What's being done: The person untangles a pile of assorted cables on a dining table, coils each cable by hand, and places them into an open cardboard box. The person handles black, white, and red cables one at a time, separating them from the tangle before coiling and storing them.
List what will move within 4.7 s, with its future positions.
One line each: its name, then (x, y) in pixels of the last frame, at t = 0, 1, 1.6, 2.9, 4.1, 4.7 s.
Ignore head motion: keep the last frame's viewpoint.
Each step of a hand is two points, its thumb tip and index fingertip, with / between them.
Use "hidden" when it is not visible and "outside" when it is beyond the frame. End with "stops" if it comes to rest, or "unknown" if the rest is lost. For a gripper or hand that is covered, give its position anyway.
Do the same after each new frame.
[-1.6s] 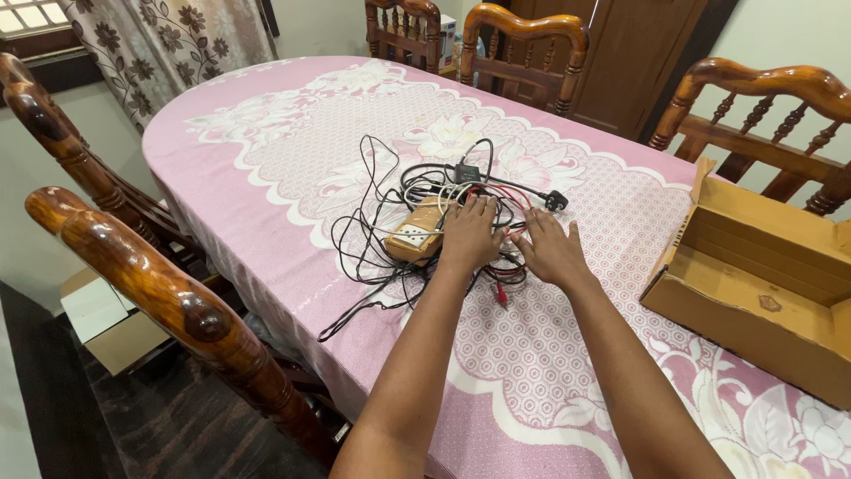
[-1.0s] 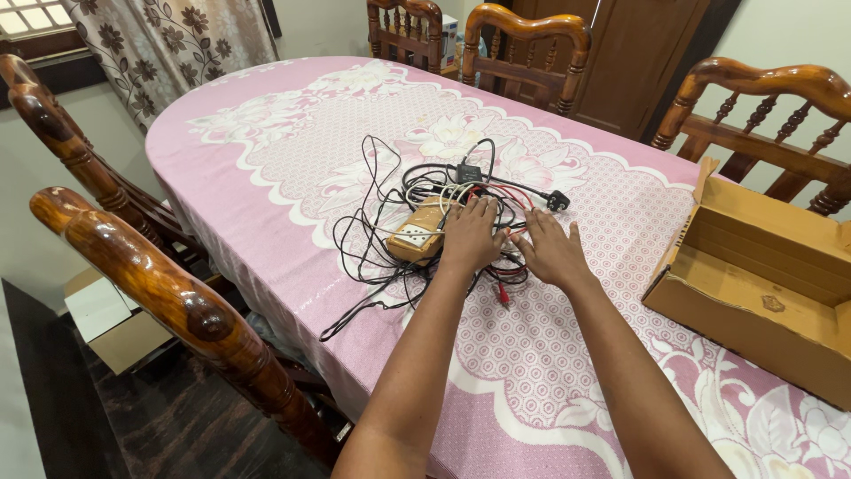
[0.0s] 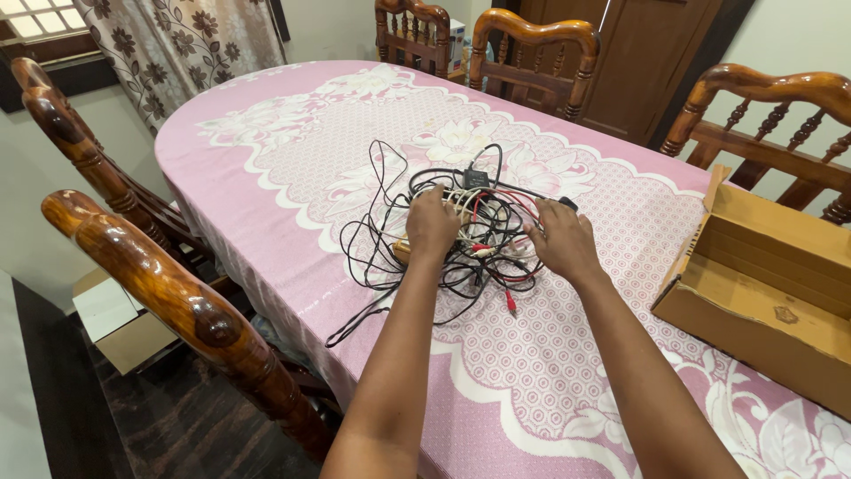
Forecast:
black USB cable: hidden (506, 164) (672, 105) (569, 234) (561, 256) (570, 219)
left hand: (449, 204)/(440, 188) (487, 170)/(488, 165) (559, 208)/(554, 186) (552, 162)/(566, 160) (555, 175)/(559, 148) (553, 220)/(566, 203)
right hand: (527, 226)/(539, 199) (524, 178)/(524, 166) (706, 88)/(680, 93) (574, 213)/(565, 216) (551, 233)/(550, 217) (569, 220)/(582, 218)

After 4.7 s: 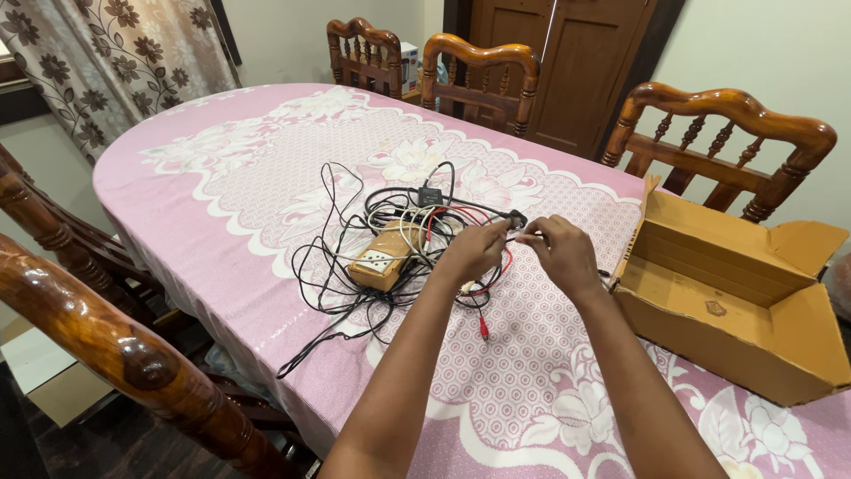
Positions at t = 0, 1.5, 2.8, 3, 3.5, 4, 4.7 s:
black USB cable: (519, 237) (522, 262) (527, 235) (521, 239) (512, 258) (517, 256) (536, 274)
left hand: (504, 238)/(515, 220) (509, 247)/(504, 240) (451, 199)/(457, 213) (483, 205)/(475, 216) (477, 199)/(466, 212) (463, 190)/(473, 203) (495, 228)/(504, 247)
right hand: (518, 238)/(529, 235) (516, 255)/(522, 251) (562, 275)/(564, 271) (560, 242)/(554, 211) (523, 239)/(517, 243) (545, 274)/(533, 264) (525, 236)/(518, 239)

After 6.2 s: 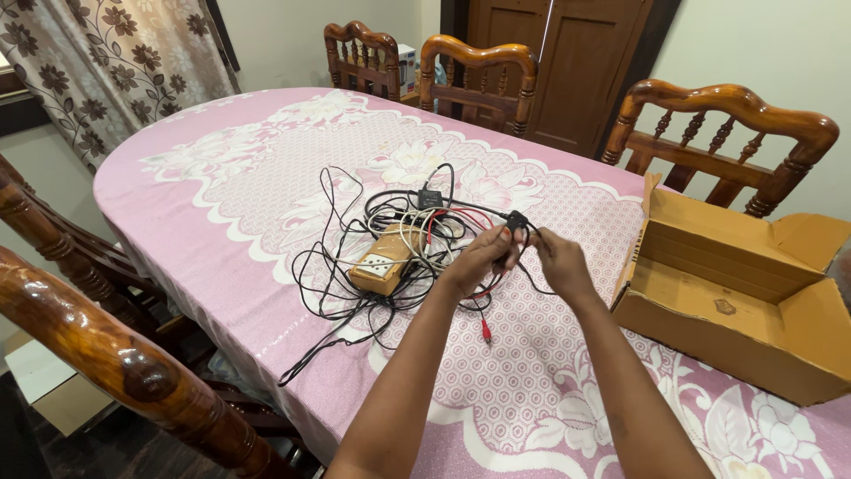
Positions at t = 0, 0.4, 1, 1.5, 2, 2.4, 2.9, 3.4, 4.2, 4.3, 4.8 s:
black USB cable: (524, 259) (495, 232) (509, 250) (520, 251) (517, 246) (524, 244) (522, 245) (539, 245) (535, 244) (534, 243) (524, 248)
left hand: (506, 230)/(520, 244) (498, 208)/(511, 197) (517, 258)/(512, 266) (495, 224)/(506, 246) (495, 221)/(507, 239) (506, 222)/(514, 232) (507, 221)/(515, 230) (528, 228)/(522, 234) (523, 224)/(518, 235) (522, 222)/(517, 232) (506, 228)/(496, 231)
right hand: (533, 241)/(531, 239) (501, 273)/(500, 261) (526, 248)/(527, 242) (535, 240)/(524, 252) (532, 236)/(518, 246) (535, 237)/(528, 240) (544, 244)/(539, 243) (566, 229)/(555, 236) (546, 257)/(552, 227) (532, 262)/(543, 229) (576, 225)/(563, 229)

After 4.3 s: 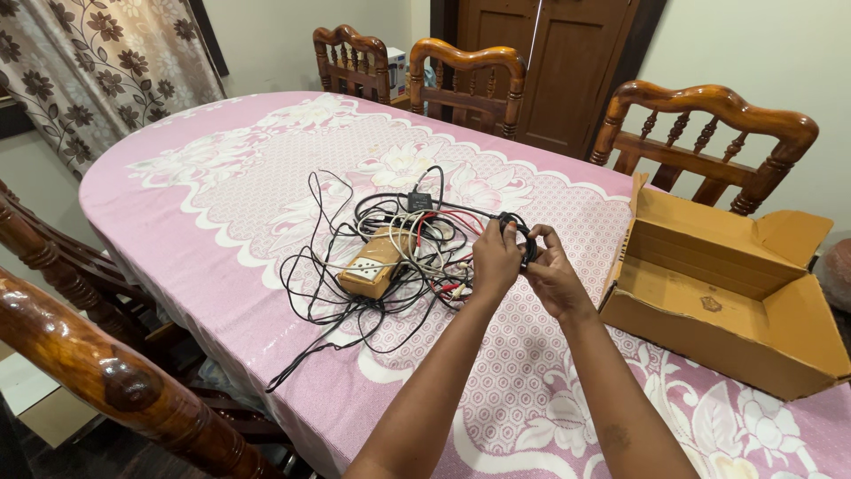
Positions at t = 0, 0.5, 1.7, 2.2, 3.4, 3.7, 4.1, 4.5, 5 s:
black USB cable: (524, 243) (513, 248) (528, 250) (536, 260) (575, 240) (607, 237) (671, 232) (688, 248) (679, 251)
left hand: (512, 222)/(506, 232) (496, 229)/(486, 232) (524, 233)/(515, 234) (537, 238)/(531, 243) (557, 216)/(554, 225) (595, 212)/(591, 222) (659, 207)/(652, 219) (669, 236)/(676, 235) (661, 229)/(650, 235)
right hand: (522, 262)/(532, 230) (565, 225)/(552, 229) (533, 248)/(537, 241) (547, 253)/(561, 241) (614, 242)/(605, 241) (634, 251)/(627, 249) (672, 238)/(659, 237) (699, 249)/(689, 248) (690, 256)/(683, 256)

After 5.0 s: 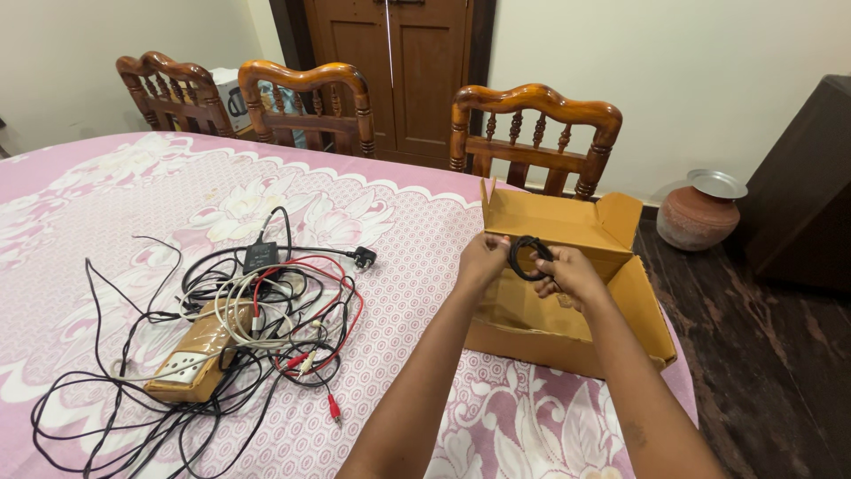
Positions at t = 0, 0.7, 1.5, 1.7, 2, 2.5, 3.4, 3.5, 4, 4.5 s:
black USB cable: (529, 258) (517, 270) (500, 276) (497, 281) (495, 285) (494, 286) (491, 293) (489, 293) (482, 298) (482, 298)
left hand: (507, 241)/(501, 247) (496, 257)/(497, 257) (479, 252)/(485, 244) (477, 254)/(482, 243) (476, 254)/(481, 243) (476, 253)/(481, 243) (478, 255)/(483, 244) (483, 261)/(485, 249) (428, 259)/(419, 238) (279, 298)/(269, 273)
right hand: (540, 261)/(535, 261) (523, 271)/(529, 278) (508, 274)/(519, 261) (504, 272)/(514, 262) (500, 293)/(498, 277) (500, 291)/(496, 272) (486, 302)/(489, 274) (490, 292)/(487, 264) (479, 253)/(479, 234) (340, 293)/(337, 274)

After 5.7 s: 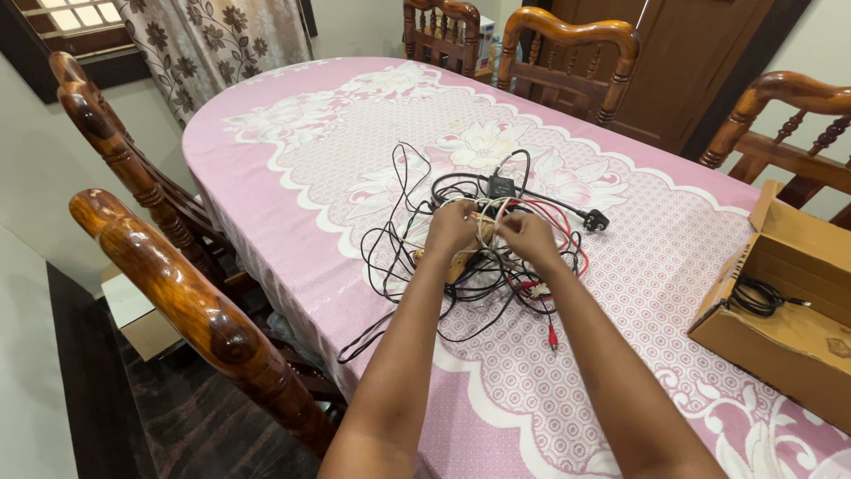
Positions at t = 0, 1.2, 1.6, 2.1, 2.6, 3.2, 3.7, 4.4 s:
white cable: (488, 224) (695, 152) (679, 184) (673, 183) (644, 142) (632, 143) (646, 250) (609, 267)
left hand: (471, 217)/(473, 206) (627, 221)/(625, 214) (643, 180)/(648, 198) (618, 206)/(604, 220) (589, 141)/(590, 164) (596, 141)/(592, 162) (626, 186)/(616, 199) (596, 198)/(593, 213)
right hand: (501, 225)/(501, 227) outside/(842, 137) (731, 232)/(738, 219) (790, 175)/(766, 182) (718, 151)/(704, 153) (697, 158)/(684, 165) (679, 192)/(656, 195) (672, 226)/(723, 164)

